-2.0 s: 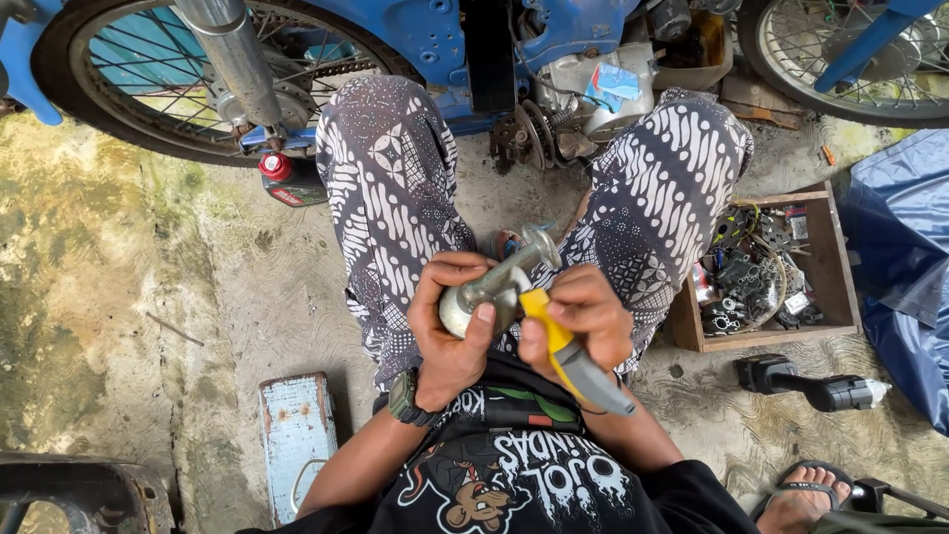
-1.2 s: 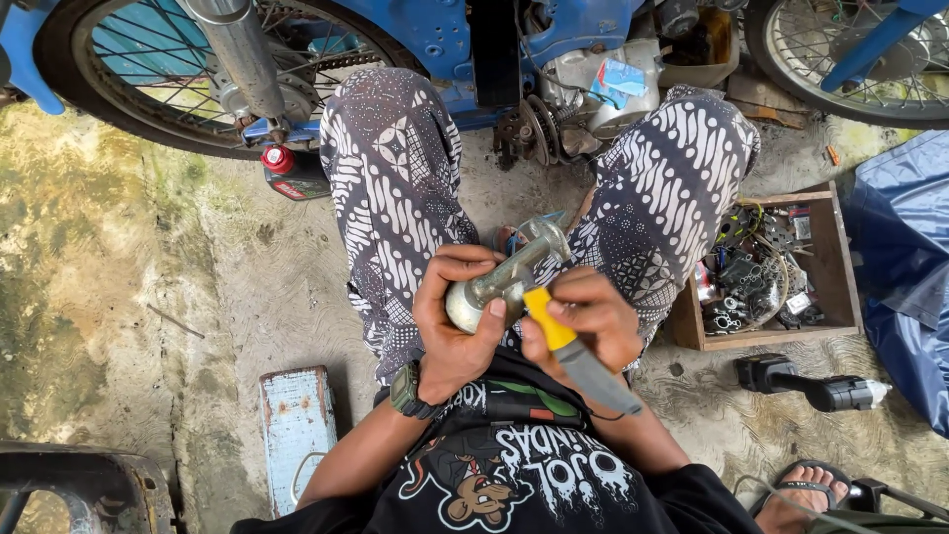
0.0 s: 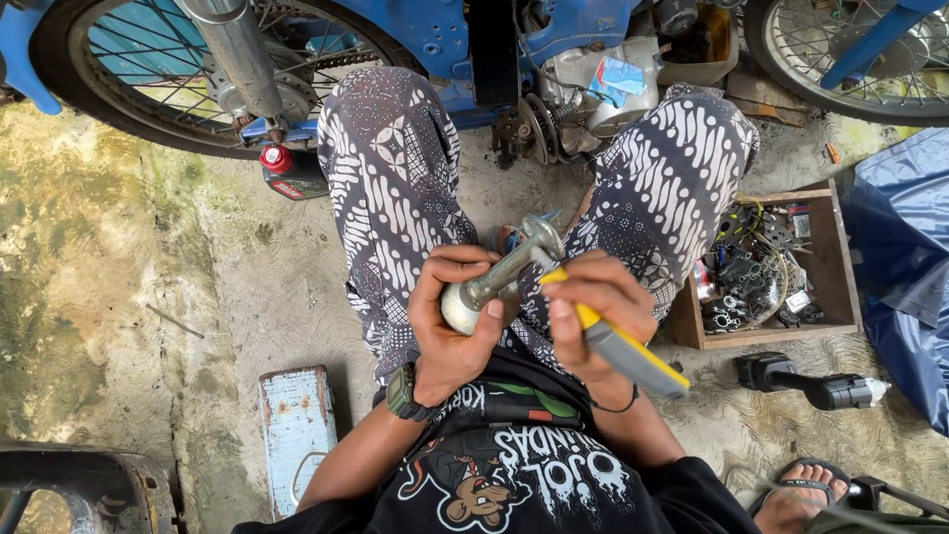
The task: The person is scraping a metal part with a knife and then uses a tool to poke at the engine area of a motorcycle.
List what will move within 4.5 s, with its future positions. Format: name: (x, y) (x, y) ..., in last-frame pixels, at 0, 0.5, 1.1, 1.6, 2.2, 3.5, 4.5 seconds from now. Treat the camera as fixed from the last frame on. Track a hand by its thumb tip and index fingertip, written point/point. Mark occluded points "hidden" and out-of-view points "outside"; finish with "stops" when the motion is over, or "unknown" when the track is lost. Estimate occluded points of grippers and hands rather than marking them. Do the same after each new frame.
yellow and gray utility knife: (605, 334) (604, 340) (587, 358) (588, 358) (609, 344) (627, 335) (633, 342)
left hand: (500, 295)/(487, 268) (502, 296)/(488, 270) (502, 296)/(488, 269) (500, 298)/(487, 271) (505, 300)/(487, 275) (509, 302)/(494, 280) (507, 292)/(499, 286)
right hand: (559, 297)/(546, 287) (553, 301)/(540, 293) (527, 317)/(520, 317) (529, 314)/(522, 314) (552, 303)/(544, 301) (570, 291)/(584, 278) (575, 298)/(587, 299)

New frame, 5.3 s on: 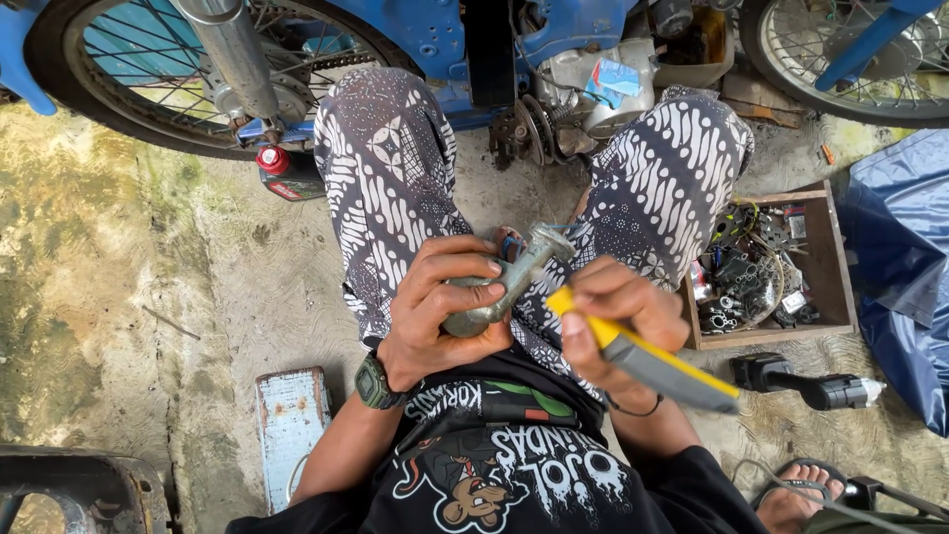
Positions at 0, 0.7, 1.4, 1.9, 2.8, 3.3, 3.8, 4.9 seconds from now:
metal turn signal with orange lens: (501, 294) (503, 288) (504, 286) (508, 284) (523, 295) (517, 280) (518, 267) (517, 260)
yellow and gray utility knife: (629, 350) (637, 341) (634, 345) (638, 345) (612, 268) (621, 292) (628, 278) (638, 294)
left hand: (496, 289)/(505, 288) (496, 287)/(499, 291) (504, 292)/(496, 294) (506, 319)/(503, 297) (533, 334)/(533, 316) (472, 294)/(497, 233) (460, 273)/(473, 219) (500, 251)/(512, 213)
right hand: (571, 308)/(581, 309) (577, 301)/(590, 298) (573, 306)/(584, 304) (572, 307)/(582, 305) (574, 227)/(570, 222) (605, 246)/(608, 244) (624, 234)/(625, 232) (630, 247)/(625, 230)

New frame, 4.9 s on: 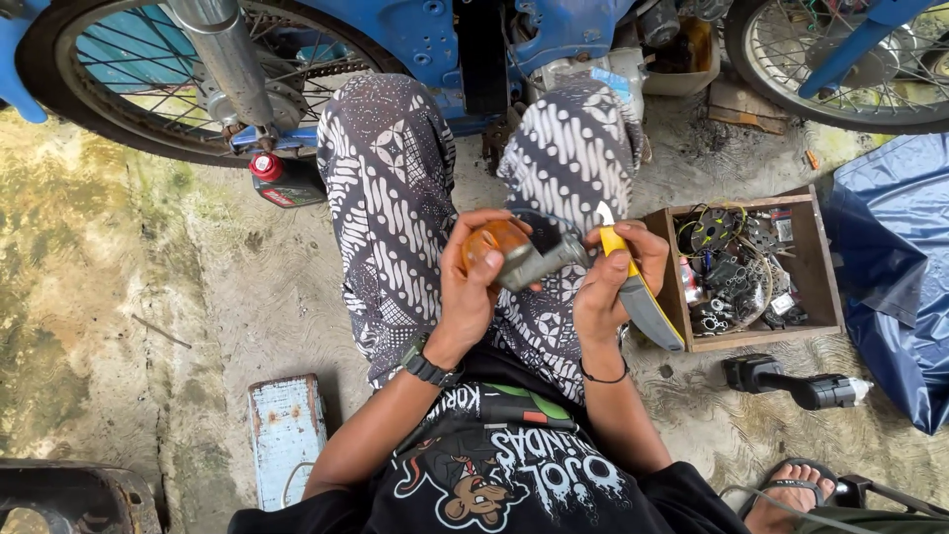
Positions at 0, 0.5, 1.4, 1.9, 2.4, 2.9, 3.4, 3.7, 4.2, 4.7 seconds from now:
metal turn signal with orange lens: (513, 258) (514, 248) (487, 233) (487, 224) (482, 216) (481, 212) (483, 229) (493, 244) (483, 275) (483, 282)
yellow and gray utility knife: (633, 291) (607, 322) (585, 298) (585, 289) (581, 277) (585, 272) (582, 293) (585, 299) (602, 343) (612, 356)
left hand: (497, 249)/(508, 212) (511, 246)/(502, 205) (485, 227)/(477, 195) (483, 221)/(477, 189) (473, 212)/(469, 180) (473, 206)/(469, 173) (470, 224)/(466, 192) (487, 234)/(482, 206) (478, 276)/(462, 234) (481, 288)/(465, 241)
right hand: (625, 245)/(620, 228) (562, 276)/(578, 278) (543, 252)/(549, 256) (543, 244)/(550, 251) (538, 230)/(545, 240) (539, 229)/(548, 237) (540, 250)/(545, 254) (543, 254)/(548, 260) (549, 289)/(563, 294) (555, 302)/(567, 305)

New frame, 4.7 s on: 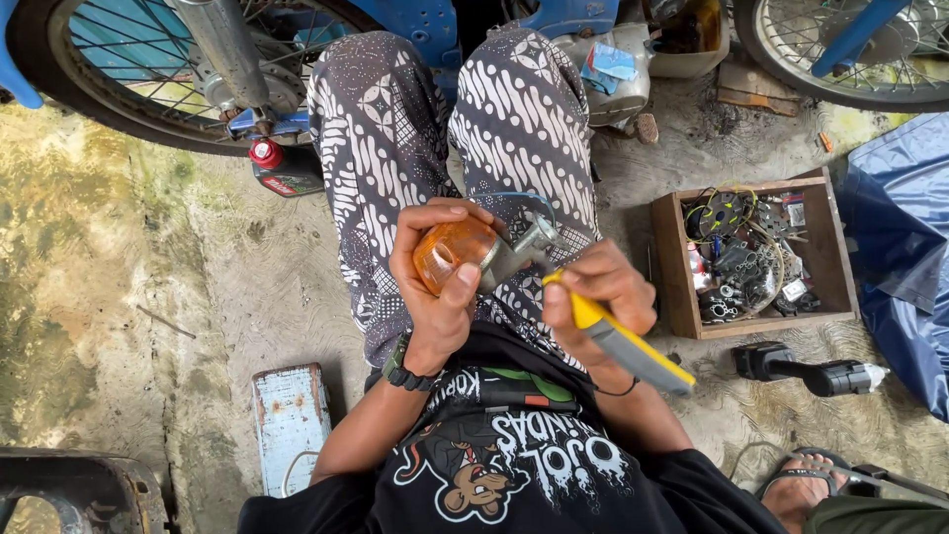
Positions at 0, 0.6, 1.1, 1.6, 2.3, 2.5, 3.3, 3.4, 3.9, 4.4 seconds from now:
metal turn signal with orange lens: (480, 258) (526, 250) (518, 254) (498, 233) (478, 225) (487, 231) (519, 249) (529, 243) (562, 236) (560, 231)
yellow and gray utility knife: (611, 334) (625, 362) (623, 366) (581, 314) (568, 292) (581, 284) (594, 288) (604, 279) (643, 252) (639, 244)
left hand: (478, 262)/(462, 217) (517, 252)/(502, 200) (510, 265)/(497, 209) (492, 234)/(479, 194) (462, 216)/(460, 193) (469, 221)/(469, 198) (495, 244)/(499, 212) (509, 238)/(507, 207) (479, 119)/(476, 59) (468, 124)/(491, 60)
right hand: (554, 280)/(565, 283) (569, 294)/(581, 308) (557, 303)/(573, 307) (526, 261)/(539, 266) (523, 245)/(533, 256) (539, 240)/(545, 247) (573, 249)/(587, 203) (585, 236)/(590, 195) (632, 210)/(629, 193) (623, 201)/(620, 183)

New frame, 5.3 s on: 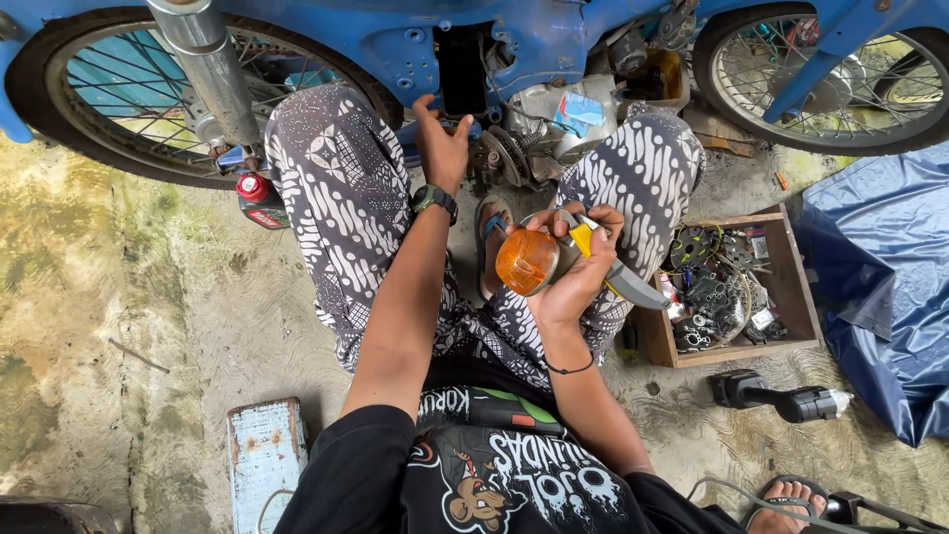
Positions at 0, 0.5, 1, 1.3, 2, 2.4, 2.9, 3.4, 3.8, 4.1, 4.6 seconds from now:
metal turn signal with orange lens: (537, 260) (539, 254) (501, 253) (498, 254) (499, 254) (476, 237) (455, 217) (455, 196) (459, 190) (464, 201) (459, 204)
yellow and gray utility knife: (611, 271) (616, 277) (568, 286) (562, 289) (606, 263) (611, 280) (616, 308) (554, 288) (533, 261) (529, 252) (541, 245)
left hand: (468, 121)/(432, 97) (470, 171)/(477, 151) (460, 245)/(493, 214) (471, 245)/(495, 227) (471, 236)/(483, 221) (450, 223)/(456, 196) (415, 191)/(444, 173) (425, 169)/(451, 163) (427, 173)/(458, 164) (493, 227)/(468, 171) (474, 199)/(451, 166)
right hand: (594, 230)/(592, 216) (614, 233)/(605, 219) (552, 241)/(553, 224) (537, 247)/(557, 217) (582, 239)/(558, 240) (579, 241)/(582, 237) (581, 271)/(596, 266) (521, 277)/(537, 244) (522, 259)/(525, 236) (522, 256)/(516, 228) (530, 254)/(535, 233)

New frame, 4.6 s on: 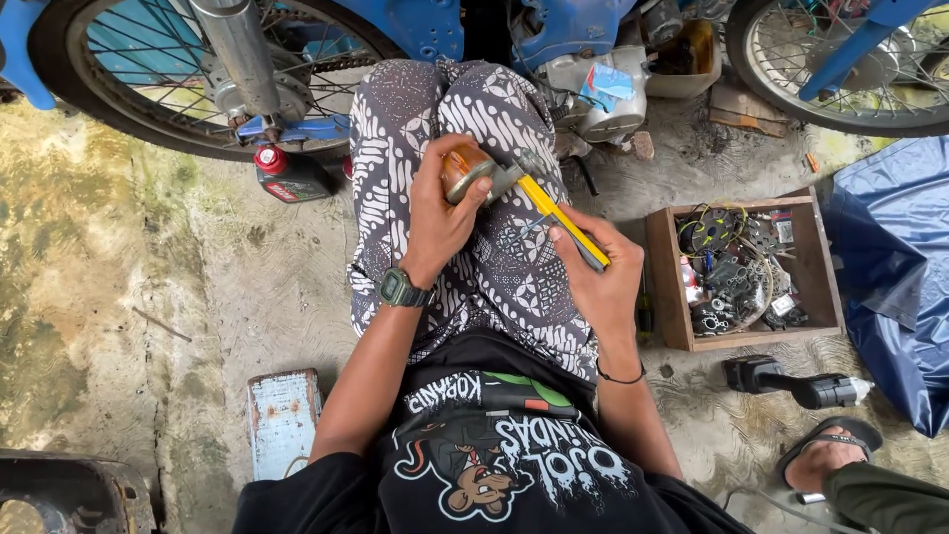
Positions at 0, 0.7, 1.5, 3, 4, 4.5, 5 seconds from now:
metal turn signal with orange lens: (479, 177) (462, 189) (474, 191) (478, 203) stops
yellow and gray utility knife: (562, 221) (529, 231) (549, 220) (541, 229) (561, 238) stops
left hand: (494, 172)/(472, 136) (438, 184)/(448, 152) (459, 184)/(453, 152) (469, 197)/(460, 168) (475, 205)/(460, 177) stops
right hand: (551, 230)/(557, 208) (546, 242)/(527, 205) (536, 223)/(539, 196) (528, 226)/(530, 217) (523, 233)/(527, 229) stops

